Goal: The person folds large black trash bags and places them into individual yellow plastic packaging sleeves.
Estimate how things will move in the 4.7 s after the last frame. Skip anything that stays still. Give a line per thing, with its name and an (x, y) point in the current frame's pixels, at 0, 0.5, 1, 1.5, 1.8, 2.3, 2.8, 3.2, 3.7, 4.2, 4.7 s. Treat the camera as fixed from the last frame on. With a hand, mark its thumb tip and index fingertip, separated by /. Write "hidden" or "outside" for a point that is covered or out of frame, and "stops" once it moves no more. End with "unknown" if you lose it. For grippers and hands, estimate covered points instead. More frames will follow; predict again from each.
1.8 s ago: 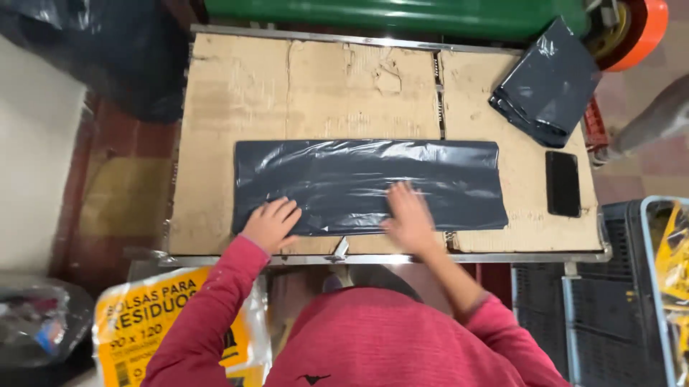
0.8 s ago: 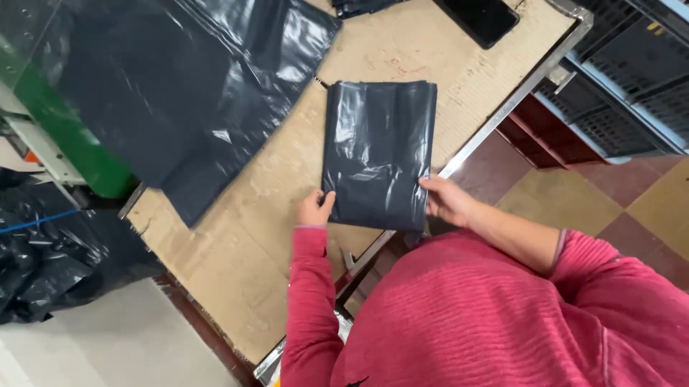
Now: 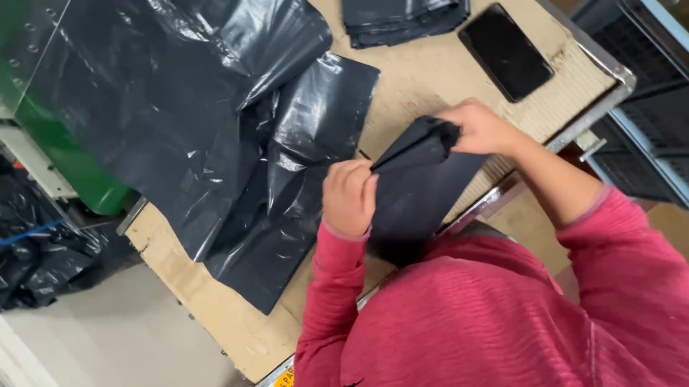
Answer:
black trash bag: (422, 183) outside outside stops
black trash bag: (205, 124) (205, 124) (218, 115) (205, 148) (195, 163) (182, 218) (241, 275) outside (223, 199) (241, 165) (280, 207)
left hand: (368, 177)/(361, 172) (295, 219)/(290, 215) (322, 239)/(318, 235) (327, 243)/(327, 239) (331, 243)/(333, 242) (269, 271)/(297, 237) (263, 377)/(259, 362) outside (182, 267)/(138, 273) (233, 282)/(221, 292) (265, 320)/(270, 317)
right hand: (455, 145)/(434, 122) outside (311, 39)/outside (290, 47)/(281, 37) (356, 128)/(352, 121) (345, 148)/(335, 151) (426, 262)/(413, 242) (579, 253)/(535, 243) (364, 95)/(373, 69) (409, 127)/(414, 124) (432, 140)/(436, 135)

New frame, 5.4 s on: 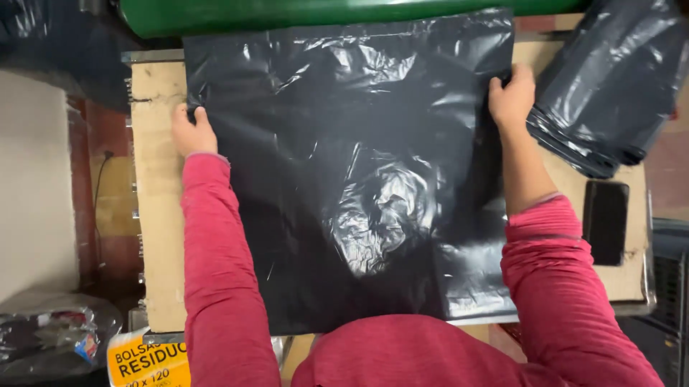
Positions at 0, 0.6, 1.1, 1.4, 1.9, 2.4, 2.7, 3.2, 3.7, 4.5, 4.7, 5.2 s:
black trash bag: (353, 177) (374, 163) (372, 223) (379, 223) (365, 227) (362, 222) (374, 221) (405, 255) (434, 221) (489, 202) (539, 161) (633, 51)
left hand: (200, 107)/(189, 103) (299, 111)/(296, 92) (200, 158)/(204, 148) (238, 158)/(236, 133) (212, 248)/(207, 242) (362, 232)/(351, 205) (300, 280)/(276, 241) (372, 281)/(367, 276) (362, 218)/(349, 212) (511, 166)/(506, 156) (568, 168)/(571, 158) (465, 205)/(462, 194)
right hand: (496, 77)/(513, 69) (505, 43)/(509, 28) (538, 181)/(525, 170) (477, 128)/(473, 108) (505, 203)/(509, 196) (366, 234)/(371, 203) (437, 224)/(461, 191) (378, 310)/(376, 297) (451, 274)/(442, 258) (509, 189)/(518, 155) (568, 168)/(574, 159) (593, 99)/(582, 103)

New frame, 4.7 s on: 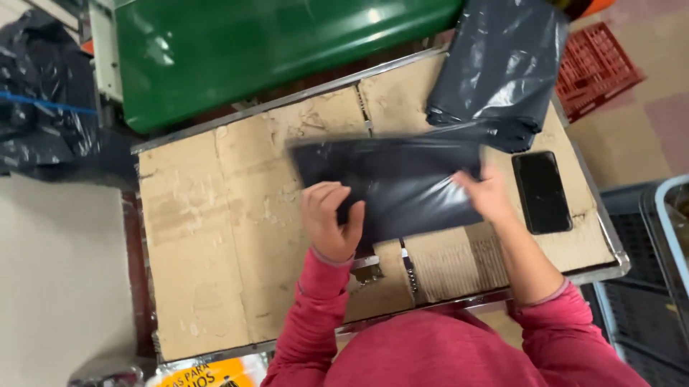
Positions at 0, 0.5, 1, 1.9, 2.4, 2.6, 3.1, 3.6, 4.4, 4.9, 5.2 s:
black trash bag: (390, 185) (497, 55) (469, 64) stops
black trash bag: hidden hidden outside outside (203, 82) (134, 203) (218, 287) (264, 231) (269, 255) (309, 206) (299, 228)
left hand: (360, 196)/(348, 189) (347, 239)/(343, 229) (299, 165)/(295, 161) (259, 88)/(266, 88) (234, 171)/(234, 160) (256, 289)/(241, 275) (114, 280)/(102, 261) (225, 292)/(209, 295) (216, 280)/(205, 280) (297, 188)/(282, 174) (192, 217)/(231, 199)
right hand: (453, 177)/(455, 167) (476, 105)/(472, 110) (377, 189)/(377, 174) (365, 181)/(367, 159) (374, 183)/(374, 164) (391, 192)/(408, 166) (477, 267)/(471, 271) (462, 213)/(467, 216) (400, 171)/(404, 148) (389, 84)/(397, 84) (418, 130)/(420, 122)

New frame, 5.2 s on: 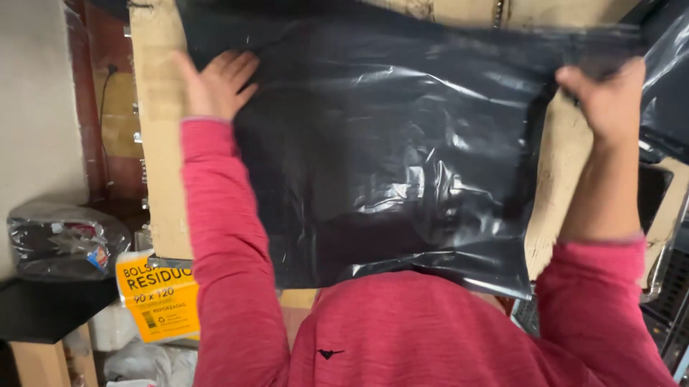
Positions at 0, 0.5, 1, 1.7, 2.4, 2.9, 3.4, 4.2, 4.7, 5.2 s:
black trash bag: (382, 156) (378, 176) (343, 147) (315, 157) (347, 204) (400, 166) (406, 162) (415, 137) (428, 139) (387, 156)
yellow printed packaging sleeve: (164, 298) (164, 298) (164, 298) (164, 298) (164, 298) (164, 298) (164, 298) (159, 297) (178, 265) (180, 266)
left hand: (176, 51)/(238, 46) (197, 74)/(191, 46) (181, 93)/(172, 84) (332, 157)/(314, 124) (324, 233)/(322, 223) (346, 138)/(346, 134) (406, 117)/(398, 99) (228, 277)/(221, 271) (246, 248)/(244, 247) (214, 263)/(215, 262)
right hand: (559, 75)/(568, 66) (557, 102)/(547, 94) (551, 95)/(562, 79) (350, 167)/(358, 135) (342, 242)/(332, 212) (424, 206)/(402, 196) (477, 154)/(517, 134) (466, 167)/(463, 147) (477, 178)/(479, 155) (439, 186)/(435, 157)

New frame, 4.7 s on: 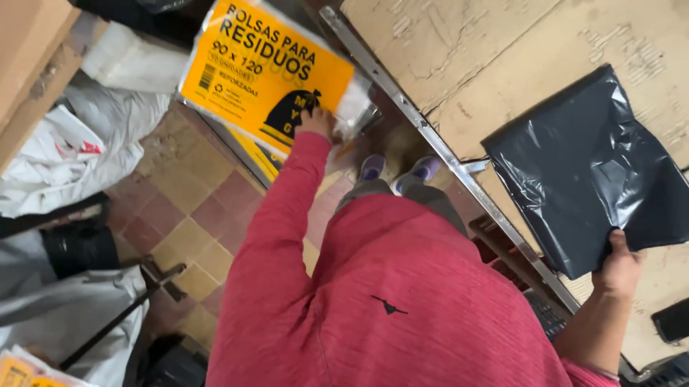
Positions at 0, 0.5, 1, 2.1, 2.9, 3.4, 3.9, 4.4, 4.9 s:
black trash bag: (587, 172) (572, 157) (448, 161) (537, 176) (493, 137) (509, 146) (678, 305) hidden hidden
yellow printed packaging sleeve: (269, 75) (260, 77) outside outside outside (633, 30) outside outside outside
left hand: (332, 120)/(328, 118) (286, 105)/(284, 106) outside (489, 81)/(503, 63) (446, 51)/(462, 23) (443, 121)/(476, 100) (605, 269)/(637, 285) outside (662, 15)/(650, 30)
right hand: (615, 229)/(632, 215) (621, 212)/(642, 190) (514, 177)/(511, 165) (580, 219)/(577, 210) (586, 96)/(582, 92) (580, 162)/(578, 158) (659, 335)/outside outside outside

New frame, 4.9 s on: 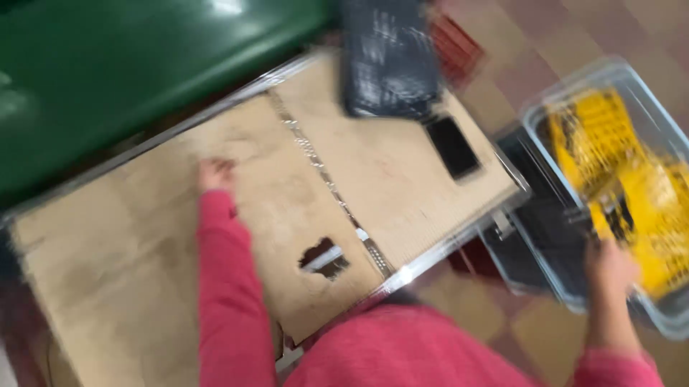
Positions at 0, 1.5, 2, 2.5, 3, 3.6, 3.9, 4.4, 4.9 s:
black trash bag: hidden (242, 295) (235, 193) (249, 201) (254, 232) (284, 226) (285, 241) (283, 253) (249, 257)
left hand: (200, 154)/(213, 153) outside (89, 242)/(46, 234) (183, 384)/outside (259, 237)/(232, 217) (188, 208)/(190, 198) (63, 283)/(119, 250) (117, 271)/(92, 258) (89, 325)/(81, 320)
right hand: (586, 234)/(596, 242) (408, 247)/(407, 238) (356, 134)/(356, 133) (406, 207)/(415, 208) (317, 153)/(317, 136) (330, 89)/(337, 88) (363, 131)/(362, 128) (318, 133)/(305, 123) (346, 157)/(341, 149)

